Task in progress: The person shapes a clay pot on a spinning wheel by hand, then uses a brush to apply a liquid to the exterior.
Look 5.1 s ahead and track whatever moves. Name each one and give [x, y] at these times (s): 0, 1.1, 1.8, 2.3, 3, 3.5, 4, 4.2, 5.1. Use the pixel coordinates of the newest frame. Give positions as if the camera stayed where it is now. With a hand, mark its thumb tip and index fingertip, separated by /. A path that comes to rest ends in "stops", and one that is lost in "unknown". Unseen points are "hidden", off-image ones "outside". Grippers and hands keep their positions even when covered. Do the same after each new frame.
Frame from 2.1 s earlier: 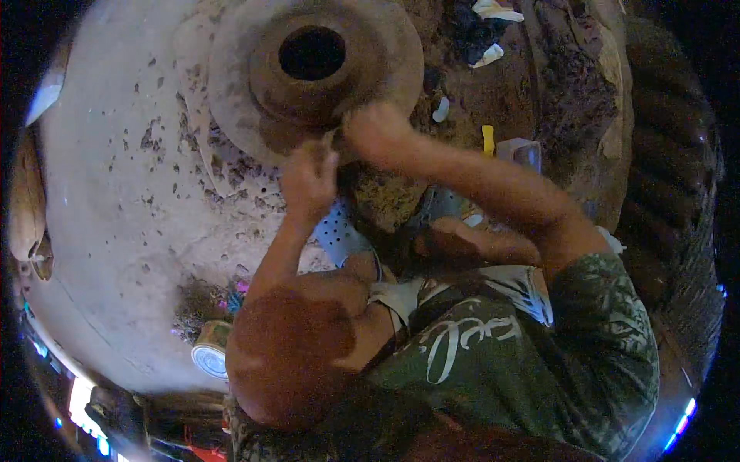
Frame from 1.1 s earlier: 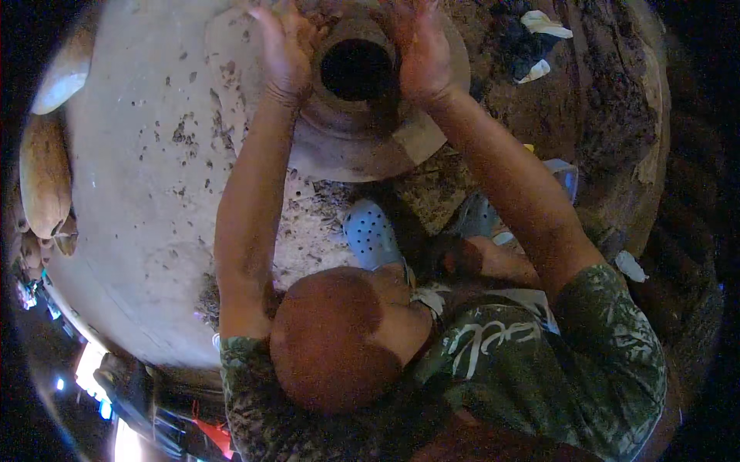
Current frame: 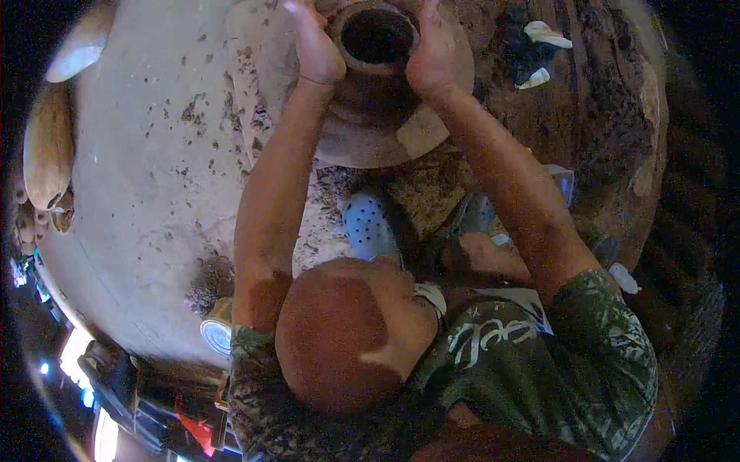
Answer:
brown clay pot: [376, 58] [366, 65] [355, 58] [350, 66] stops
left hand: [274, 12]/[307, 8] [393, 176]/[373, 166] [333, 89]/[292, 48] [285, 145]/[258, 109] [247, 236]/[231, 219] [278, 226]/[265, 208] [281, 232]/[267, 220] [283, 230]/[269, 218] [292, 225]/[278, 214]
right hand: [407, 26]/[408, 4] [423, 207]/[416, 186] [633, 179]/[631, 181] [598, 159]/[594, 171] [600, 156]/[599, 165] [603, 116]/[605, 118] [601, 124]/[603, 125] [606, 119]/[606, 125] [618, 119]/[619, 122]

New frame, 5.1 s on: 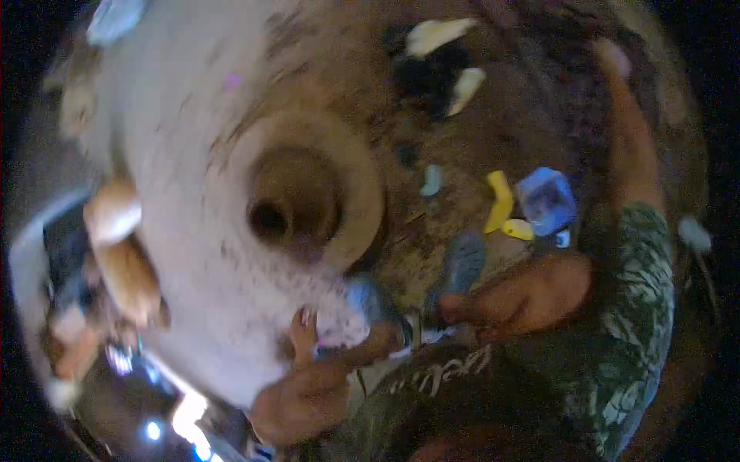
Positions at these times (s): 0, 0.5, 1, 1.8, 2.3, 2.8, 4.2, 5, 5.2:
small lump of clay: hidden hidden hidden hidden hidden hidden hidden [337, 277] [321, 310]
left hand: [310, 334]/[300, 328] [314, 341]/[309, 338] [291, 336]/[288, 334] [210, 393]/[217, 333] [149, 364]/[169, 341] [180, 411]/[175, 403] [228, 357]/[215, 343] [324, 288]/[296, 270] [315, 291]/[295, 273]
right hand: [567, 49]/[571, 50] [551, 51]/[555, 50] [510, 70]/[507, 60] outside [622, 183]/[627, 154] [608, 209]/[609, 197] [537, 104]/[523, 84] [323, 267]/[337, 226] [306, 306]/[302, 286]

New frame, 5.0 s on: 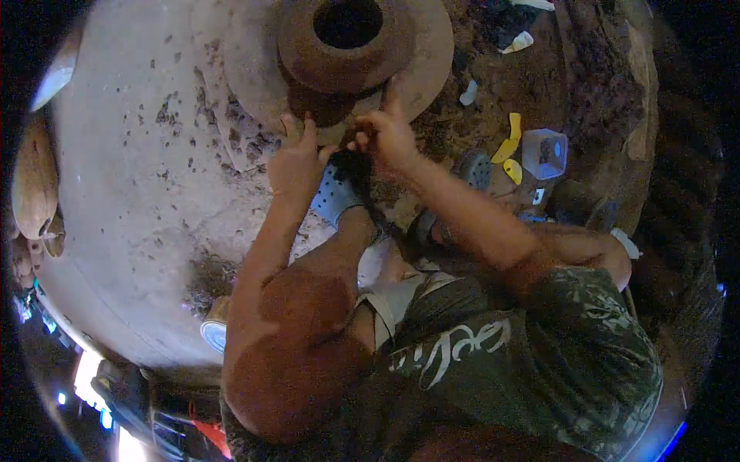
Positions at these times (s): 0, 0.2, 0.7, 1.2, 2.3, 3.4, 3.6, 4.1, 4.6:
small lump of clay: [361, 137] [319, 175] [345, 184] [354, 160] [291, 99] [303, 78] [300, 80] [293, 75] [290, 75]
left hand: [328, 151]/[304, 117] [311, 153]/[299, 119] [338, 147]/[321, 125] [352, 145]/[359, 148] [319, 95]/[282, 87] [334, 82]/[278, 61] [336, 82]/[278, 61] [331, 83]/[273, 55] [327, 79]/[273, 50]
right hand: [359, 115]/[384, 83] [314, 157]/[310, 134] [349, 193]/[334, 166] [360, 162]/[354, 143] [376, 82]/[379, 67] [345, 74]/[366, 62] [355, 73]/[387, 43] [363, 63]/[378, 3] [375, 60]/[394, 7]

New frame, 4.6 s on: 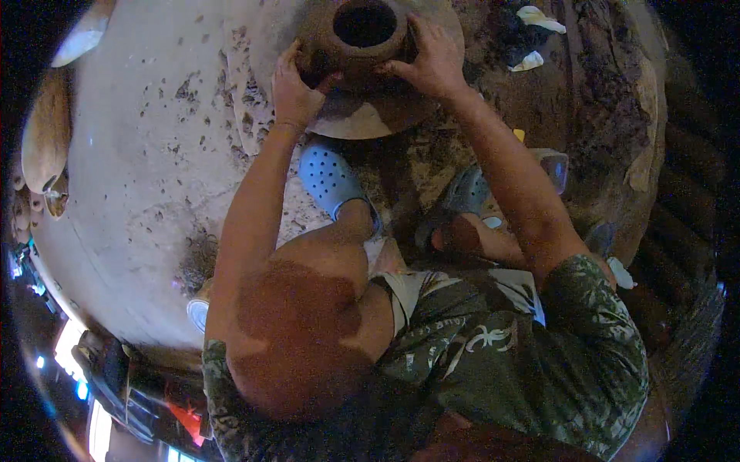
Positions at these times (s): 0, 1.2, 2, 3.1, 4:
small lump of clay: [309, 67] [325, 69] [323, 68] [312, 70] [304, 63]
right hand: [390, 62]/[413, 15] [371, 69]/[409, 21] [360, 65]/[430, 1] [352, 74]/[417, 16] [386, 65]/[413, 11]

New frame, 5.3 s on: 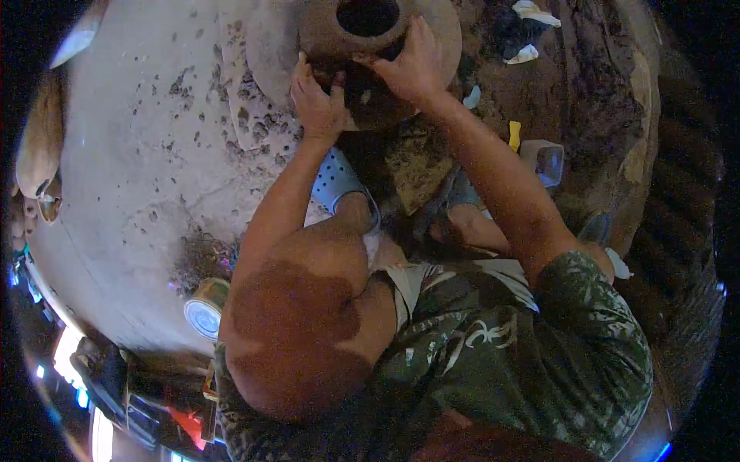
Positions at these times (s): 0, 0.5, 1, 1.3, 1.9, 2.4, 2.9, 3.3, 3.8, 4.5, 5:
small lump of clay: [323, 74] [307, 69] [364, 140] [365, 113] [315, 88] [293, 73] [292, 69] [295, 69] [305, 77] [315, 85] [312, 85]
left hand: [341, 78]/[301, 56] [327, 70]/[296, 50] [371, 127]/[369, 126] [376, 111]/[361, 103] [344, 85]/[306, 74] [319, 85]/[290, 59] [308, 77]/[287, 53] [311, 76]/[289, 54] [320, 82]/[295, 62] [332, 91]/[304, 71] [323, 94]/[302, 70]
right hand: [361, 60]/[412, 15] [401, 51]/[413, 17] [385, 144]/[374, 122] [384, 121]/[386, 106] [356, 73]/[372, 68] [368, 74]/[393, 71] [385, 63]/[409, 2] [370, 64]/[396, 2] [364, 69]/[396, 5] [365, 59]/[415, 5] [350, 71]/[411, 21]

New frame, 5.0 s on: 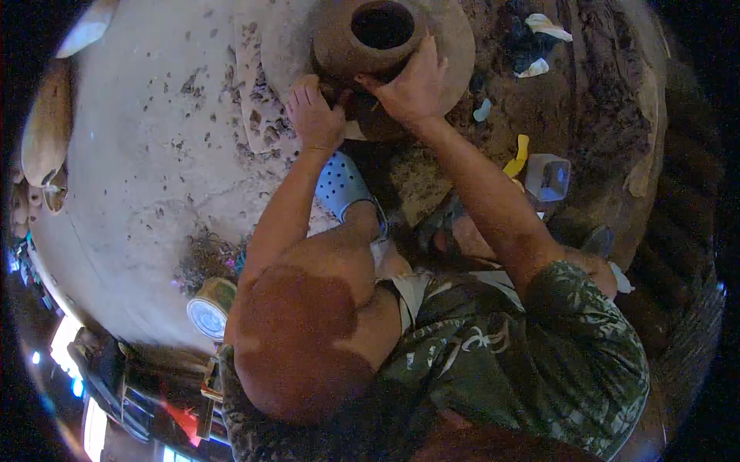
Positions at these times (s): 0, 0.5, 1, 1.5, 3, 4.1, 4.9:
small lump of clay: [325, 91] [306, 76] [329, 104] [291, 76] [341, 119] [374, 130] [343, 100]
left hand: [336, 101]/[316, 76] [317, 87]/[300, 64] [348, 104]/[318, 89] [314, 84]/[288, 63] [361, 124]/[331, 103] [374, 116]/[380, 122] [359, 105]/[337, 88]
right hand: [363, 79]/[425, 33] [414, 67]/[427, 39] [402, 100]/[417, 55] [423, 79]/[435, 30] [382, 112]/[408, 66] [382, 132]/[375, 110] [384, 64]/[395, 58]

